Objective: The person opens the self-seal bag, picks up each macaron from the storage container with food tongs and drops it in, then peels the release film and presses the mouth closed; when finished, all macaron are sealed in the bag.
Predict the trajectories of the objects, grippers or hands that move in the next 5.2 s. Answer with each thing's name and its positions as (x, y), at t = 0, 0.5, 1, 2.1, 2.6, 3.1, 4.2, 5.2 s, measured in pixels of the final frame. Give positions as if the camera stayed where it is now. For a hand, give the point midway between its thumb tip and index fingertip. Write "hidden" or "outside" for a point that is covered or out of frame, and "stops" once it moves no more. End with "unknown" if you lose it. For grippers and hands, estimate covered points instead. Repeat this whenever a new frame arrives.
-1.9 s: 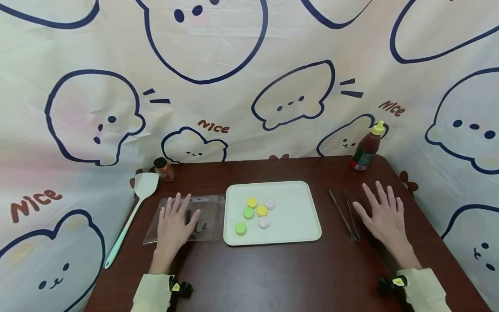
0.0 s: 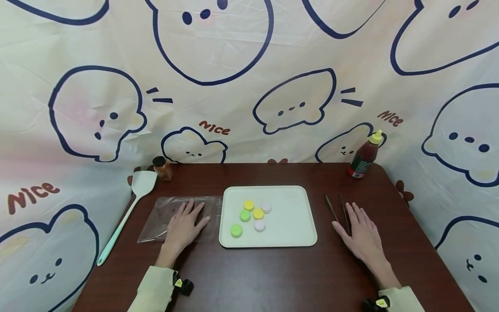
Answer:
metal food tongs: (340, 218) (340, 218) (339, 217) (340, 206) (334, 203) (312, 207) (288, 216) (289, 214)
right hand: (337, 214) (335, 216) (334, 213) (339, 213) (331, 209) (309, 212) (284, 220) (286, 220)

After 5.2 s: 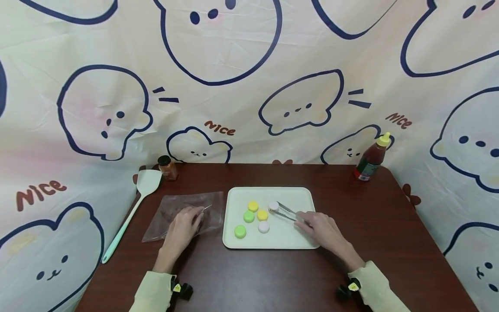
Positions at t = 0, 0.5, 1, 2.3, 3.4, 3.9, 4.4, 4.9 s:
metal food tongs: (294, 216) (294, 211) (271, 203) (230, 219) (217, 220) (214, 219) (210, 217) (207, 217)
pale lilac macaron: (274, 206) (273, 201) (249, 195) (211, 218) (200, 219) hidden hidden hidden
right hand: (291, 221) (290, 215) (268, 207) (234, 225) (217, 223) (215, 225) (212, 223) (208, 223)

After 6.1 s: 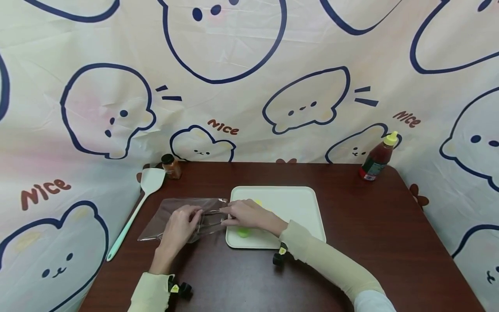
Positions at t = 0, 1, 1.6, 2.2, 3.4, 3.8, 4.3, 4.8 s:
metal food tongs: (217, 218) (283, 214) (291, 223) (289, 228) (289, 231) (288, 227) (282, 218) (273, 211)
pale lilac macaron: hidden (267, 226) (267, 226) (267, 226) (268, 226) (266, 223) (260, 212) (251, 205)
right hand: (215, 219) (281, 217) (288, 227) (288, 231) (288, 234) (288, 231) (281, 221) (273, 213)

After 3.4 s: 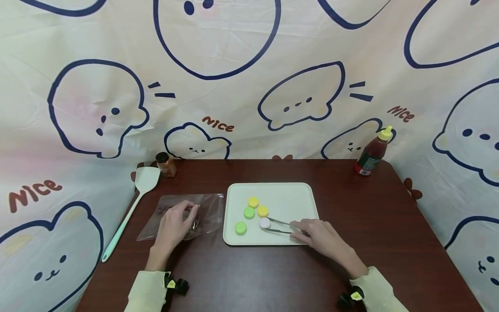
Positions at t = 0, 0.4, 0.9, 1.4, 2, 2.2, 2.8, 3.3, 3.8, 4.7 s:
metal food tongs: (286, 228) (285, 224) (278, 214) (270, 208) (242, 207) (236, 209) (222, 209) (213, 209) stops
pale lilac macaron: (264, 223) (263, 220) (257, 209) (247, 202) (220, 206) (215, 210) (202, 210) hidden hidden hidden
right hand: (285, 231) (284, 228) (278, 218) (269, 210) (243, 209) (236, 211) (220, 213) (211, 214) stops

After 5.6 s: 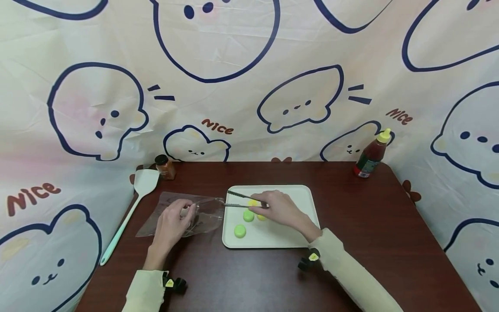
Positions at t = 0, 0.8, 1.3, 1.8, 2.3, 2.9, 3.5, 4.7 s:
metal food tongs: (248, 201) (283, 208) (286, 215) (283, 217) (283, 217) (283, 218) (282, 218) (279, 217)
right hand: (245, 206) (281, 213) (284, 219) (281, 220) (281, 221) (280, 222) (279, 222) (277, 219)

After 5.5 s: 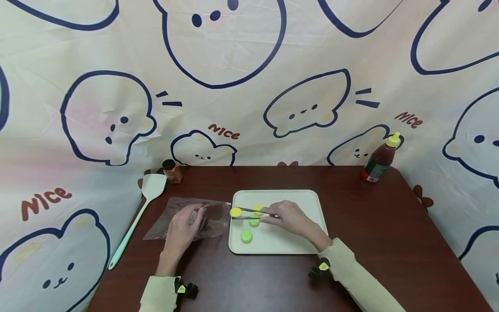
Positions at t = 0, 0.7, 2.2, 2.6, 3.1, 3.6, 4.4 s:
metal food tongs: (257, 214) (225, 214) (214, 206) (212, 201) (223, 205) (254, 203) (278, 209)
yellow macaron: (235, 212) (206, 215) hidden (196, 206) stops
right hand: (255, 217) (224, 218) (217, 210) (214, 206) (225, 210) (251, 206) (276, 213)

